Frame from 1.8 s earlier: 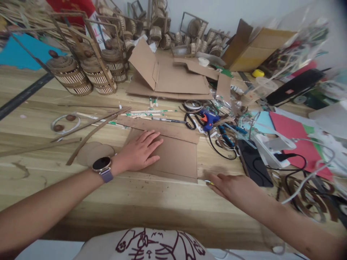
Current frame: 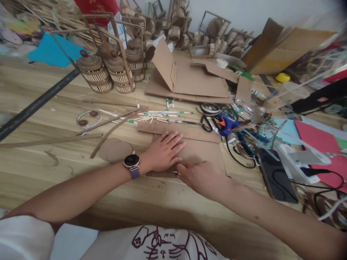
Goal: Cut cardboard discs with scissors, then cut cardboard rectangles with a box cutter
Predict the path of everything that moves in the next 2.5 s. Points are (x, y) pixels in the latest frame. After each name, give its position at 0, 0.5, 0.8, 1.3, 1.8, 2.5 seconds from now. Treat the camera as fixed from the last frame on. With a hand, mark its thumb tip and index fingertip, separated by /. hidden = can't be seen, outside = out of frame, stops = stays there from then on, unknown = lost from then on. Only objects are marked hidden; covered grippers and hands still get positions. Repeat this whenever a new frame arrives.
yellow box cutter: (179, 173) (174, 171) (174, 171) (179, 173) (187, 175) (213, 178)
right hand: (184, 173)/(181, 170) (189, 170)/(178, 164) (190, 170)/(177, 164) (194, 172)/(185, 173) (201, 173)/(194, 176) (223, 177)/(214, 175)

